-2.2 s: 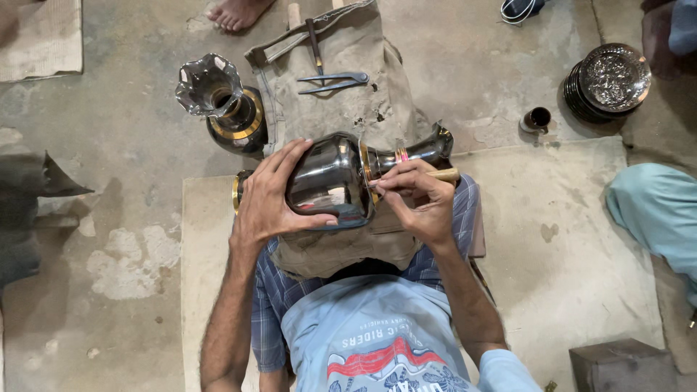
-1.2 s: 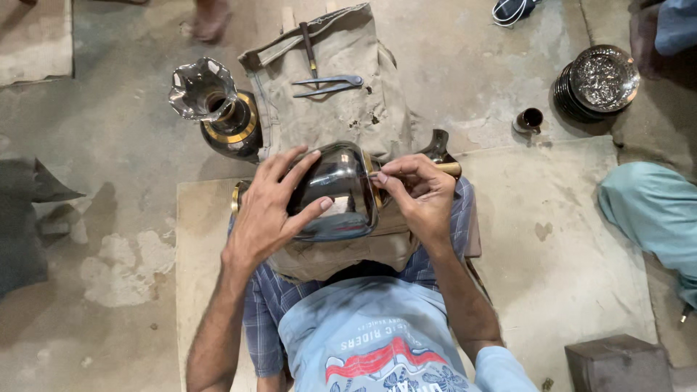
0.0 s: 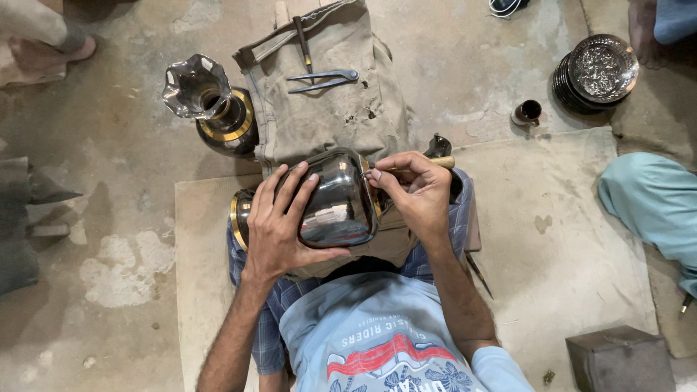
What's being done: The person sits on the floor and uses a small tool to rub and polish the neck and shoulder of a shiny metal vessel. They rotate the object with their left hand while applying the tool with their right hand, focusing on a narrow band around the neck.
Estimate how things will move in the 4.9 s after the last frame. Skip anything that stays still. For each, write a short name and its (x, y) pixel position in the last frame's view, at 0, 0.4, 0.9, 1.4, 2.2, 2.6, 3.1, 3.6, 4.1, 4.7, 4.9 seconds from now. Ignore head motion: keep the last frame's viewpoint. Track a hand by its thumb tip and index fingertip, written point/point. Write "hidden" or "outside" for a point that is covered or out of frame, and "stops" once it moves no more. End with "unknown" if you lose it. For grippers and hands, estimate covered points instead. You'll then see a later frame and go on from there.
glossy black vase with gold bands: (339, 198) (339, 201) (339, 200) (339, 199) (338, 195) (337, 194) (336, 192) (335, 190) (334, 188) stops
left hand: (348, 249)/(313, 177) (349, 252)/(315, 181) (349, 249)/(316, 180) (349, 249)/(314, 179) (348, 246)/(314, 174) (347, 244)/(312, 169) (345, 242)/(311, 166) (344, 240)/(309, 163) (342, 237)/(309, 158) (337, 231)/(304, 151) (337, 230)/(303, 150)
right hand: (378, 171)/(379, 164) (378, 173)/(378, 166) (379, 173)/(379, 166) (379, 175)/(379, 168) (381, 181)/(382, 174) (380, 183)/(381, 178) (380, 180)/(380, 174) (379, 182)/(380, 175) (379, 183)/(380, 178) (380, 191)/(380, 186) (378, 183)/(378, 180)

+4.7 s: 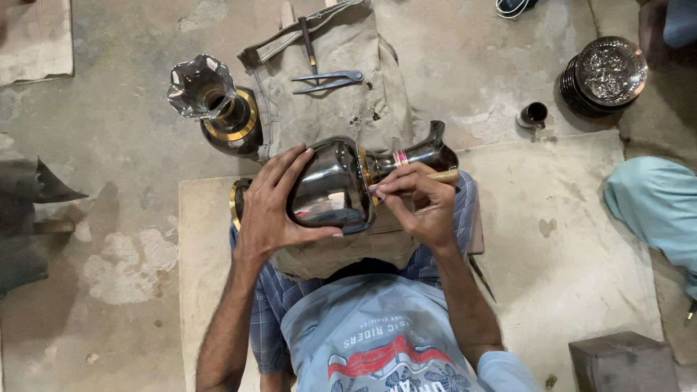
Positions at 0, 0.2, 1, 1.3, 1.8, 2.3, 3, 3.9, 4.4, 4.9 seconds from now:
small tool with light wooden handle: (413, 183) (411, 178) (409, 182) (419, 180) (426, 170) (417, 171) (416, 172) (416, 174) (414, 164) (414, 166)
left hand: (340, 232)/(308, 152) (340, 231)/(307, 151) (333, 225)/(306, 139) (329, 215)/(312, 139) (332, 201)/(322, 150) (346, 244)/(318, 155) (349, 238)/(317, 156) (346, 233)/(314, 151) stops
right hand: (384, 193)/(384, 188) (382, 185)/(382, 182) (379, 193)/(378, 189) (388, 187)/(390, 186) (395, 171)/(395, 168) (387, 173)/(388, 168) (386, 177)/(387, 172) (384, 182)/(385, 177) (384, 168)/(384, 162) (382, 171)/(382, 165)

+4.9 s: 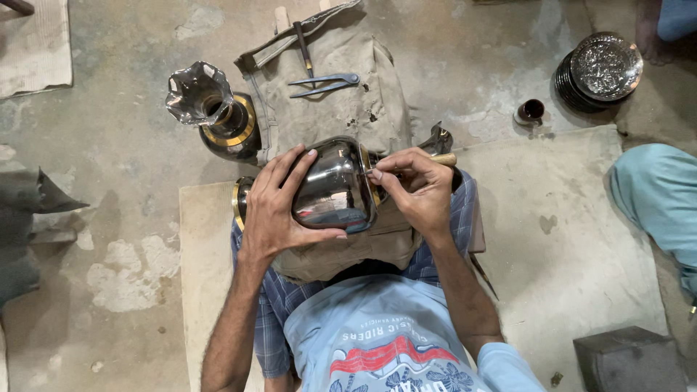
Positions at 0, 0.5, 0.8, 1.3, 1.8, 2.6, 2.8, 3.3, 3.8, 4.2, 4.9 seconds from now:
small tool with light wooden handle: (412, 166) (412, 169) (412, 170) (412, 171) (413, 176) (414, 185) (416, 193) (415, 200) (415, 197) (418, 192) (419, 178)
left hand: (345, 234)/(311, 153) (344, 232)/(311, 151) (345, 234)/(311, 152) (343, 233)/(311, 151) (343, 232)/(310, 150) (341, 230)/(310, 149) (341, 231)/(311, 151) (340, 230)/(309, 149) (339, 238)/(298, 140) (275, 235)/(241, 169) (257, 217)/(250, 162)
right hand: (380, 172)/(380, 165) (381, 178)/(382, 172) (381, 176)/(383, 171) (382, 178)/(383, 173) (382, 184)/(384, 181) (382, 192)/(385, 188) (384, 202)/(387, 199) (385, 207)/(387, 207) (386, 205)/(388, 203) (392, 202)/(393, 200) (391, 181)/(391, 178)

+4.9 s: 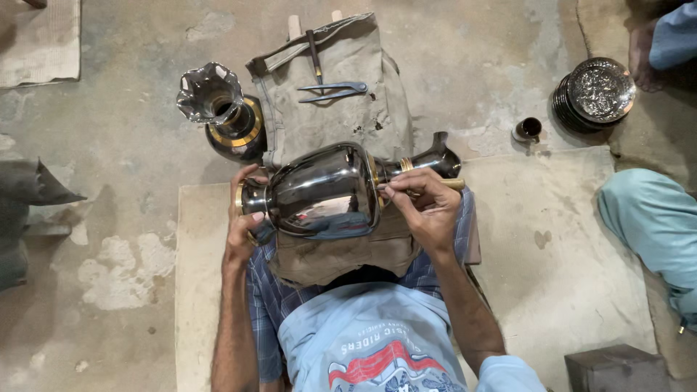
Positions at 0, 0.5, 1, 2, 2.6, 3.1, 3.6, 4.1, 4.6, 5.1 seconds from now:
small tool with light wooden handle: (420, 187) (415, 182) (411, 175) (411, 175) (413, 182) (413, 183) (411, 183) (409, 182) (409, 183) (410, 172)
left hand: (258, 218)/(253, 164) (256, 213)/(264, 214) (249, 215)/(262, 211) (247, 214)/(261, 215) (247, 214)/(260, 220) (246, 212)/(259, 216) (243, 210)/(257, 218) (242, 209)/(257, 219) (240, 206)/(253, 212) (259, 224)/(265, 222)
right hand: (393, 189)/(393, 186) (388, 185)/(387, 181) (382, 179)/(382, 173) (382, 180)/(381, 175) (383, 190)/(384, 186) (382, 192)/(384, 187) (381, 193)/(382, 187) (379, 192)/(380, 187) (379, 192)/(380, 188) (382, 177)/(382, 172)

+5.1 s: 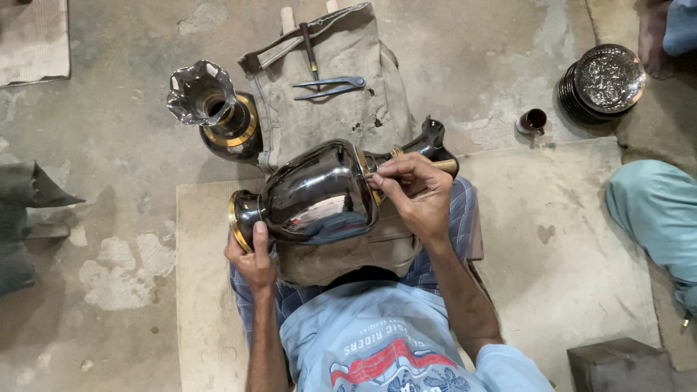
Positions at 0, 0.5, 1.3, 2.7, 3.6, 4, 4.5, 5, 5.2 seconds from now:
small tool with light wooden handle: (411, 171) (407, 159) (406, 156) (408, 168) (409, 172) (409, 175) (410, 177) (410, 181) (408, 173)
left hand: (257, 225)/(263, 222) (254, 222)/(260, 222) (252, 223)/(258, 217) (247, 218)/(257, 215) (245, 213)/(259, 219) (244, 213)/(259, 218) (242, 211)/(255, 213) stops
right hand: (382, 176)/(381, 171) (374, 166)/(376, 159) (373, 165)/(372, 160) (376, 180)/(377, 175) (377, 185)/(378, 181) (378, 186)/(379, 182) (379, 188)/(380, 185) (381, 192)/(382, 189) (378, 186)/(379, 181)

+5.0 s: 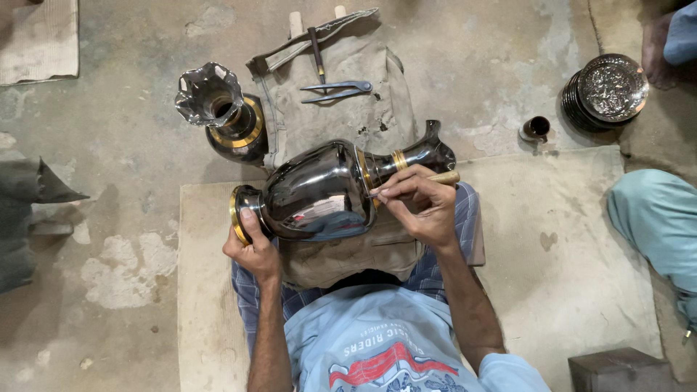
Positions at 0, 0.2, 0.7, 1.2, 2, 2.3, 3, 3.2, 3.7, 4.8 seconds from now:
small tool with light wooden handle: (414, 185) (412, 178) (410, 169) (406, 160) (405, 160) (409, 166) (408, 162) (407, 161) (406, 162) (413, 178)
left hand: (246, 212)/(258, 210) (245, 209)/(257, 209) (256, 221)/(259, 212) (256, 224)/(259, 217) (251, 221)/(260, 219) (249, 219)/(259, 217) (248, 218)/(261, 218) (248, 217)/(258, 216) (247, 216)/(258, 216) (245, 212)/(254, 210)
right hand: (385, 196)/(386, 193) (382, 189)/(383, 185) (381, 176)/(382, 172) (375, 169)/(376, 163) (375, 170)/(375, 163) (379, 178)/(380, 175) (376, 172)/(377, 167) (375, 171)/(376, 165) (376, 172)/(376, 165) (382, 191)/(383, 187)

